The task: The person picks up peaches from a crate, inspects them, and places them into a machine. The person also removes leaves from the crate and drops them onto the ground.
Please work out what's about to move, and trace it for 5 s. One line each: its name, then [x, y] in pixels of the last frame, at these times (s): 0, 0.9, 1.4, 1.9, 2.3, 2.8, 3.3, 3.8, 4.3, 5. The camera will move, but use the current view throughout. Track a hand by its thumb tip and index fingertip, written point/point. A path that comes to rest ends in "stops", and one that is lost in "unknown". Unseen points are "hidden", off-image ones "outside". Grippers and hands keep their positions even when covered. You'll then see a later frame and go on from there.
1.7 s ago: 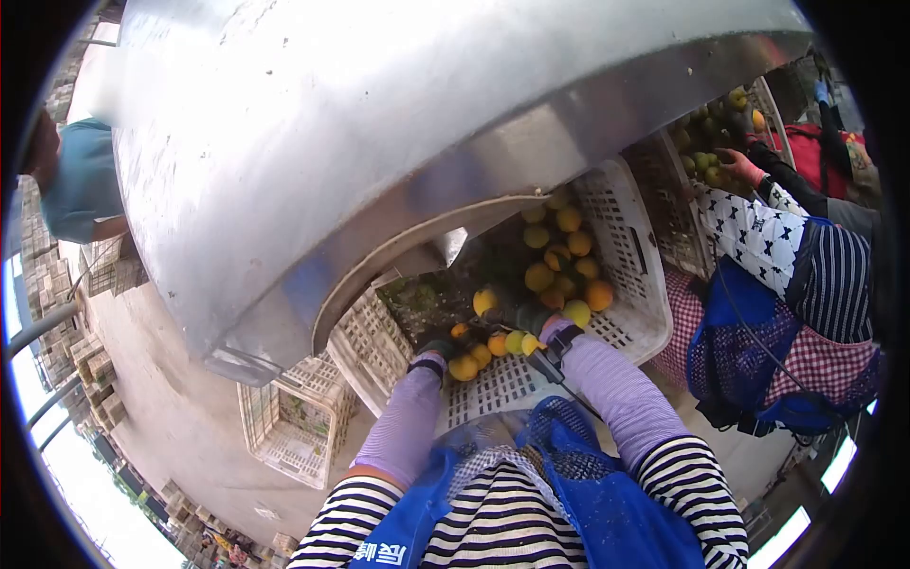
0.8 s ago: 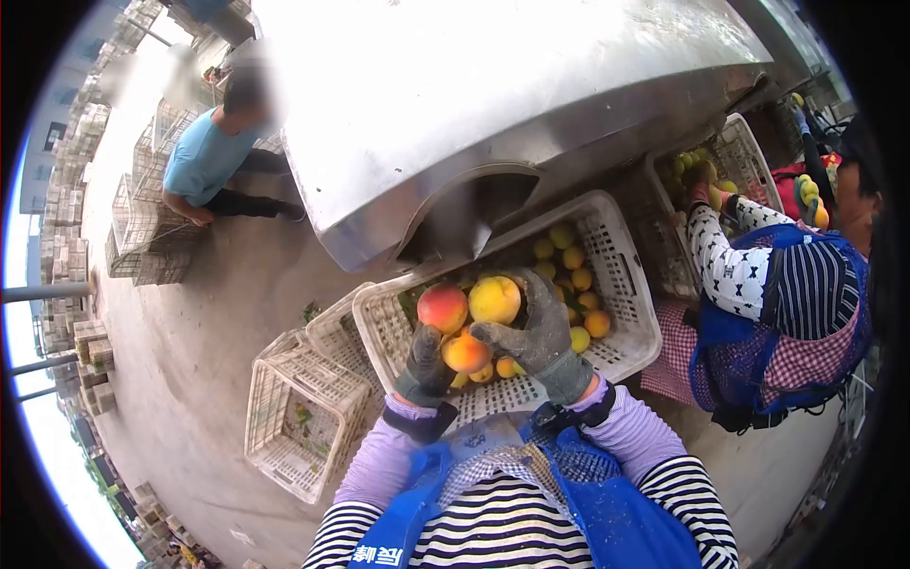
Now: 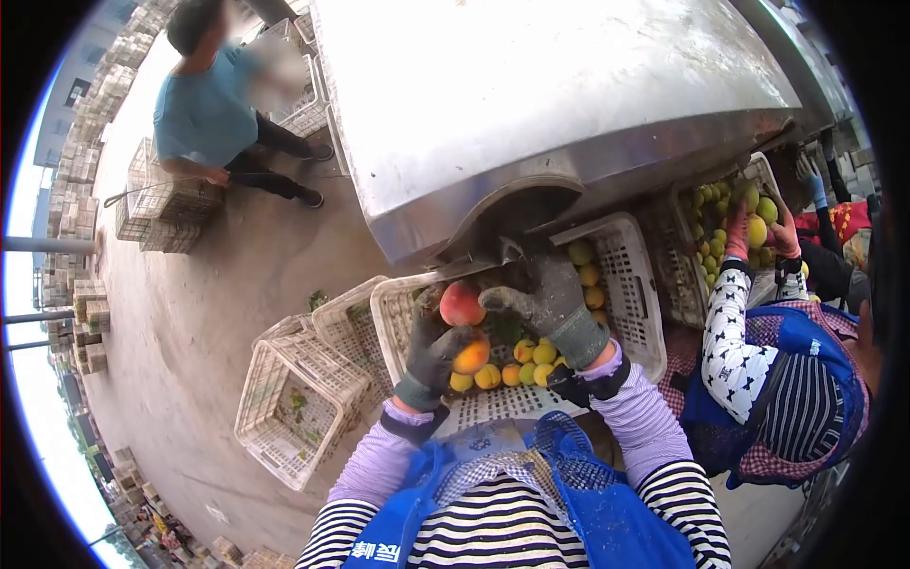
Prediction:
red peach: [462, 304] [488, 242] hidden hidden hidden hidden hidden hidden hidden hidden
orange blushed peach: [471, 351] [473, 336] [478, 310] [504, 305] [500, 289] hidden hidden hidden hidden hidden
yellow peach with red streak: hidden hidden hidden hidden hidden hidden hidden [504, 319] [486, 249] hidden
yellow-green peach: hidden hidden hidden hidden hidden hidden hidden [460, 317] [442, 312] [476, 307]
left hand: [465, 328]/[458, 285] [458, 299]/[468, 273] [467, 309]/[464, 277] [486, 323]/[485, 279] [437, 316]/[446, 296] [467, 304]/[453, 298] [495, 295]/[486, 282] [445, 329]/[477, 304] [429, 319]/[459, 296] [467, 328]/[466, 290]
right hand: [481, 298]/[499, 244] [479, 256]/[499, 218] [468, 338]/[487, 278] [499, 338]/[521, 268] [491, 314]/[517, 262] [509, 233]/[519, 213] [531, 278]/[532, 268] [498, 353]/[509, 283] [471, 264]/[501, 226] [479, 336]/[484, 273]

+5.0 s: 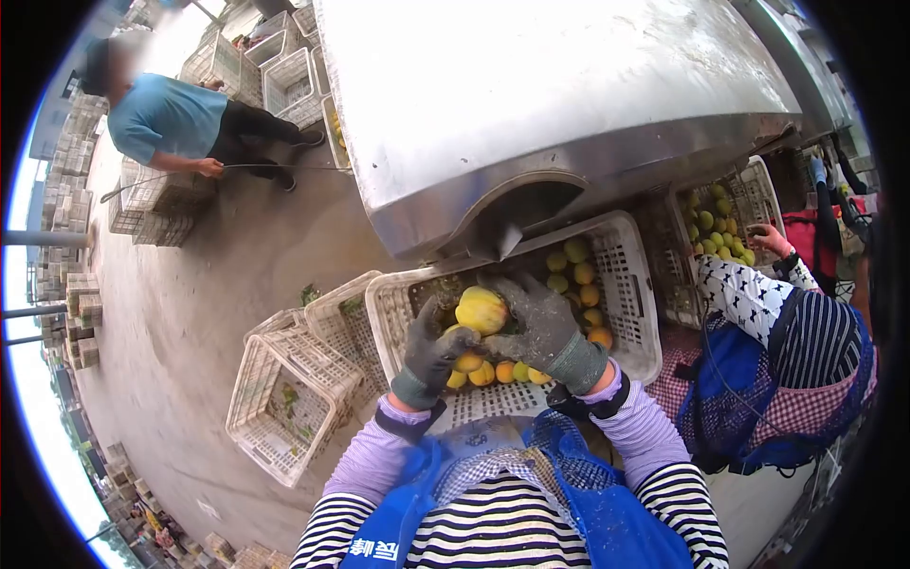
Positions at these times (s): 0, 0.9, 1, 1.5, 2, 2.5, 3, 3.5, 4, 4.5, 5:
yellow-orange peach: [466, 354] [478, 310] [484, 310] [492, 279] hidden hidden hidden hidden hidden hidden hidden
orange peach: hidden hidden hidden hidden hidden hidden hidden hidden [550, 349] [496, 253] hidden
golden peach: hidden hidden hidden hidden hidden hidden hidden hidden [507, 342] [449, 327] [474, 335]
green peach: hidden hidden hidden hidden hidden hidden hidden hidden [519, 387] [472, 370] [483, 389]
left hand: [472, 332]/[470, 292] [457, 301]/[481, 290] [457, 306]/[479, 286] [458, 300]/[468, 272] [399, 353]/[374, 340] [382, 371]/[376, 364] [482, 317]/[460, 290] [528, 302]/[518, 274] [515, 360]/[505, 321] [454, 344]/[451, 309] [477, 366]/[465, 317]
right hand: [484, 340]/[490, 275] [470, 350]/[489, 274] [473, 343]/[501, 264] [486, 302]/[511, 254] [572, 268]/[596, 234] [624, 299]/[640, 287] [569, 303]/[572, 286] [542, 299]/[549, 287] [553, 380]/[569, 320] [483, 267]/[516, 232] [492, 361]/[516, 288]

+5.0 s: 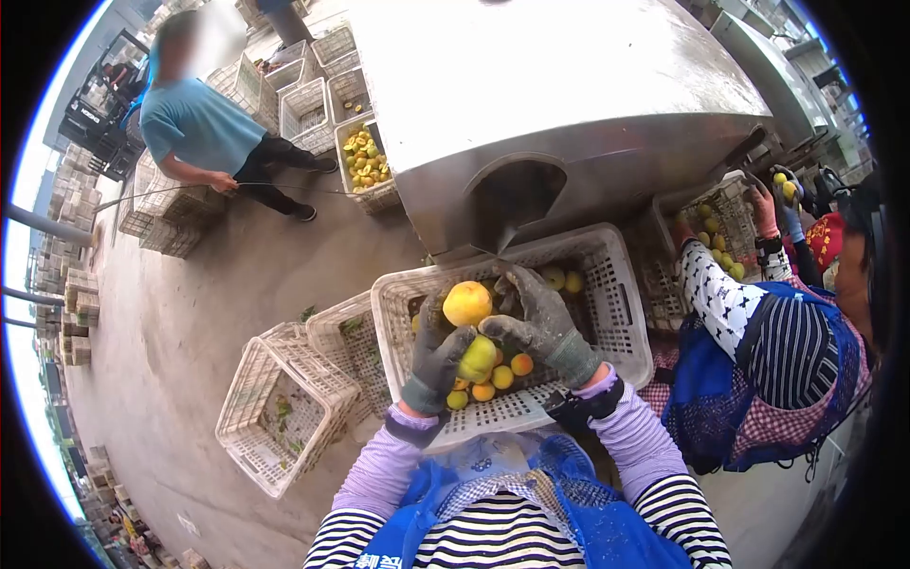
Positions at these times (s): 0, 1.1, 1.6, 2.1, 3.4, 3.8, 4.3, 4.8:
golden peach: [468, 304] [489, 244] hidden hidden hidden hidden hidden hidden
green peach: [476, 357] [462, 334] [467, 300] [503, 278] hidden hidden hidden hidden
orange blushed peach: hidden hidden hidden hidden [537, 299] [532, 322] [521, 272] hidden
large green peach: hidden hidden hidden hidden [508, 288] [484, 294] [462, 276] [450, 298]
orange peach: hidden hidden hidden hidden [512, 325] [499, 347] [480, 326] [458, 348]
left hand: [471, 331]/[460, 291] [429, 283]/[459, 277] [446, 280]/[464, 268] [476, 293]/[491, 279] [501, 287]/[514, 287] [464, 309]/[509, 288] [452, 279]/[487, 269] [461, 320]/[441, 279]
right hand: [484, 325]/[505, 264] [478, 259]/[502, 222] [473, 332]/[481, 274] [494, 306]/[524, 261] [546, 307]/[540, 293] [525, 352]/[532, 289] [511, 297]/[538, 250] [473, 254]/[496, 218]

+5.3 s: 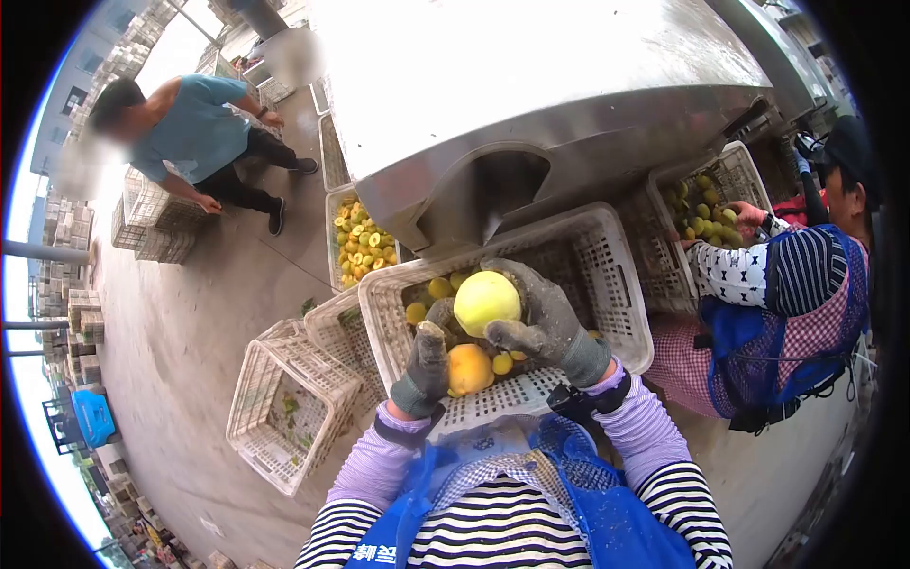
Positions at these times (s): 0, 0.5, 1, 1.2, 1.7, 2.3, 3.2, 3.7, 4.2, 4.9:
large green peach: [486, 303] [489, 323] [483, 263] [479, 236] hidden hidden hidden hidden hidden hidden
orange peach: [468, 368] [471, 379] [470, 341] [463, 326] [451, 298] [487, 253] hidden hidden hidden hidden
red and yellow peach: hidden hidden hidden hidden hidden hidden hidden [510, 328] [476, 233] hidden
yellow-green peach: hidden hidden hidden hidden hidden hidden hidden [468, 321] [434, 289] [467, 297]
golden peach: hidden hidden hidden hidden hidden hidden hidden [477, 360] [446, 331] [465, 342]
left hand: [433, 321]/[479, 291] [477, 337]/[489, 286] [460, 285]/[452, 256] [447, 274]/[447, 253] [463, 298]/[449, 251] [439, 294]/[431, 271] [486, 281]/[469, 274] [444, 324]/[495, 313] [421, 300]/[445, 276] [461, 310]/[464, 287]
right hand: [490, 345]/[484, 270] [472, 361]/[490, 278] [475, 296]/[501, 237] [469, 256]/[497, 210] [456, 298]/[472, 245] [480, 274]/[503, 228] [529, 315]/[534, 308] [510, 367]/[517, 296] [465, 252]/[490, 211] [472, 332]/[477, 269]

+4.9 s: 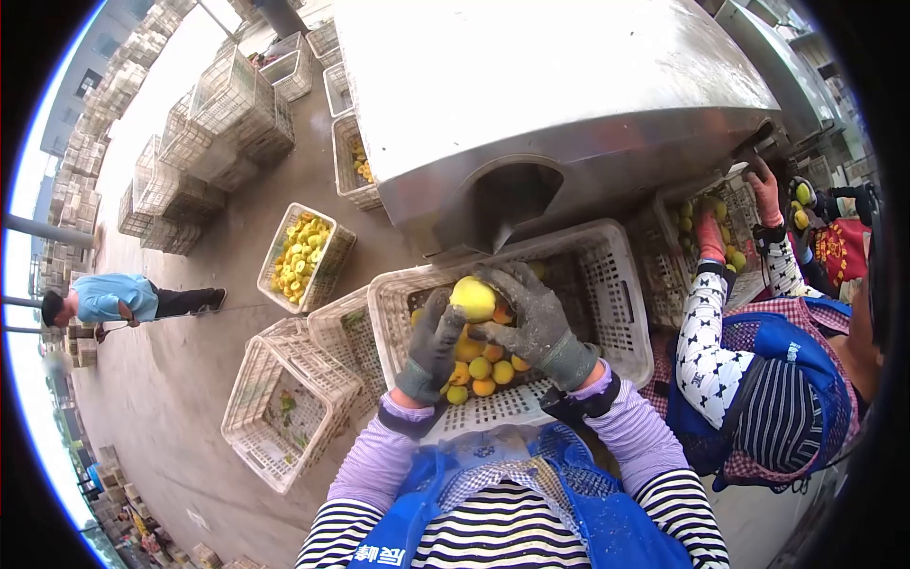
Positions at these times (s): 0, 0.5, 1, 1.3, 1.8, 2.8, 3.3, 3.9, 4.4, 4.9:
yellow-green peach: [472, 299] [491, 274] hidden hidden hidden hidden hidden hidden hidden hidden
golden peach: [468, 343] [479, 332] [453, 295] [488, 292] hidden hidden hidden hidden hidden hidden
blemished yellow peach: hidden hidden hidden hidden hidden [485, 291] [520, 286] [520, 274] [520, 284] [508, 265]
red and yellow peach: hidden hidden hidden hidden hidden [468, 337] [496, 326] [500, 322] [492, 315] [496, 322]
left hand: [466, 311]/[470, 289] [470, 293]/[478, 267] [436, 287]/[463, 268] [465, 297]/[477, 271] [440, 328]/[441, 314] [484, 291]/[488, 292] [490, 275]/[513, 283] [500, 286]/[504, 256] [510, 304]/[500, 274] [486, 272]/[496, 250]
right hand: [476, 332]/[483, 271] [485, 301]/[505, 252] [472, 237]/[490, 207] [480, 316]/[500, 260] [459, 239]/[475, 214] [495, 300]/[490, 283] [508, 311]/[527, 259] [522, 302]/[525, 248] [529, 314]/[532, 252] [503, 291]/[523, 237]

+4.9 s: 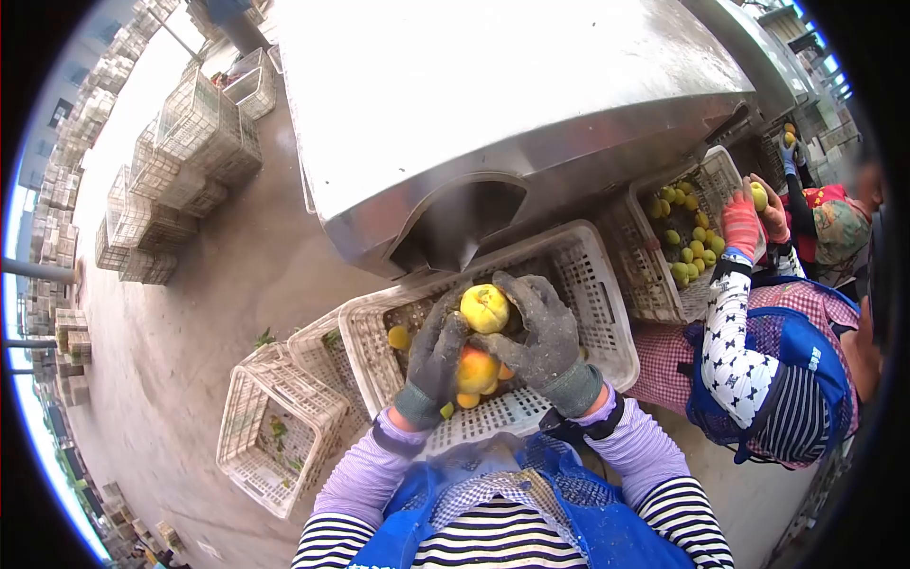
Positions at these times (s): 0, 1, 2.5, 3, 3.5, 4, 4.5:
red and yellow peach: [475, 370] [471, 339] hidden hidden hidden hidden hidden
large orange peach: hidden hidden [540, 343] [502, 390] [482, 330] hidden hidden
pale yellow peach: hidden hidden hidden [469, 389] [433, 353] [422, 354] [477, 352]
small yellow peach: hidden hidden hidden [474, 424] [443, 396] [417, 406] [444, 390]
left hand: [460, 319]/[470, 289] [437, 333]/[472, 315] [423, 333]/[401, 331] [475, 395]/[482, 368] [419, 358]/[441, 336] [406, 375]/[413, 330] [470, 385]/[445, 331]
right hand: [480, 339]/[499, 279] [454, 379]/[473, 300] [535, 346]/[541, 330] [516, 417]/[501, 351] [465, 359]/[500, 299] [437, 266]/[462, 219] [464, 390]/[477, 322]

